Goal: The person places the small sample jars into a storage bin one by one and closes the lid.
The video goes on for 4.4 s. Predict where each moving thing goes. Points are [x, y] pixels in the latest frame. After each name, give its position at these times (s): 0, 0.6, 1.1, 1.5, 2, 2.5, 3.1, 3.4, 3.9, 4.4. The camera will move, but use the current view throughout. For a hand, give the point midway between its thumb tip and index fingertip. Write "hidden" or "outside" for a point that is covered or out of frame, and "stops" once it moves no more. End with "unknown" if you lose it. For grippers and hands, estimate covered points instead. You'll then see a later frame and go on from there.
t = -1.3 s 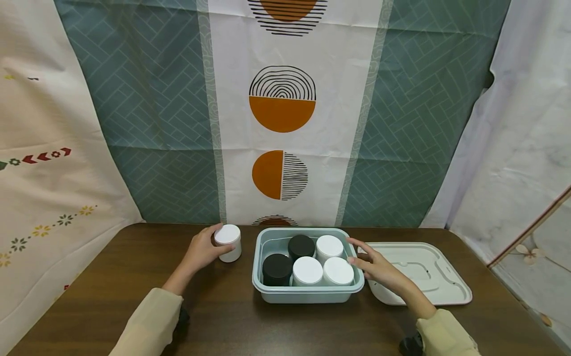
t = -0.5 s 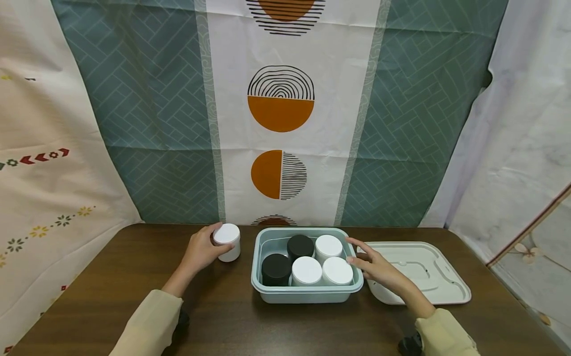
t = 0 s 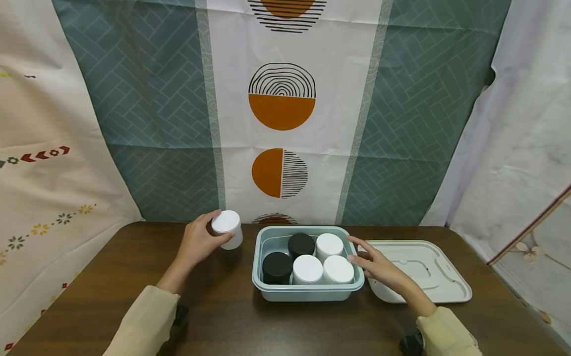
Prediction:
small white jar: [227, 229] [244, 224] [267, 228] [273, 234] [275, 242] [277, 246] stops
left hand: [222, 223] [239, 218] [263, 223] [270, 229] [273, 237] [274, 237] [278, 238] [278, 239] [279, 240] [308, 236]

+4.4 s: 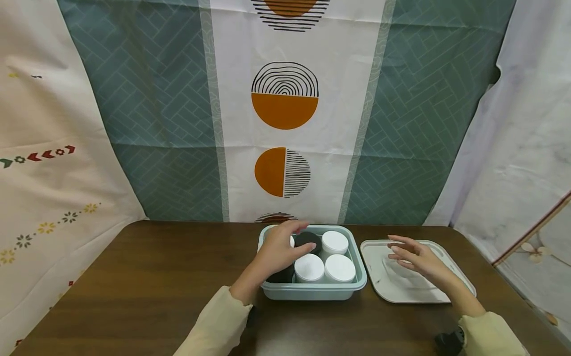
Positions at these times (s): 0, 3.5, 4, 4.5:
white plastic bin lid: [418, 271] [451, 258] [428, 245] [388, 233]
left hand: [310, 236] [396, 253] [373, 238] [333, 224]

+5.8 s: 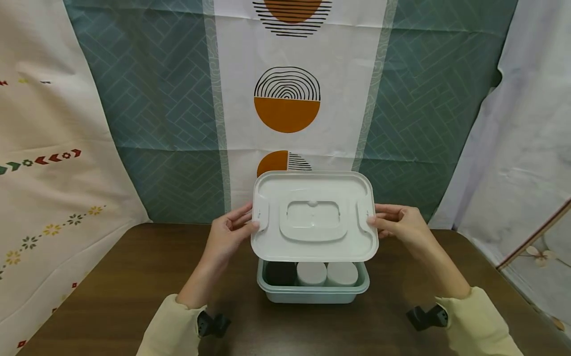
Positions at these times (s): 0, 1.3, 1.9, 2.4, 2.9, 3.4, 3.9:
white plastic bin lid: [314, 216] [314, 233] [312, 242] [309, 248] [311, 253] [312, 255] hidden
left hand: [252, 213] [254, 229] [258, 240] [257, 245] [262, 249] [266, 250] unknown
right hand: [368, 213] [368, 232] [361, 237] [353, 245] [352, 248] [353, 250] unknown

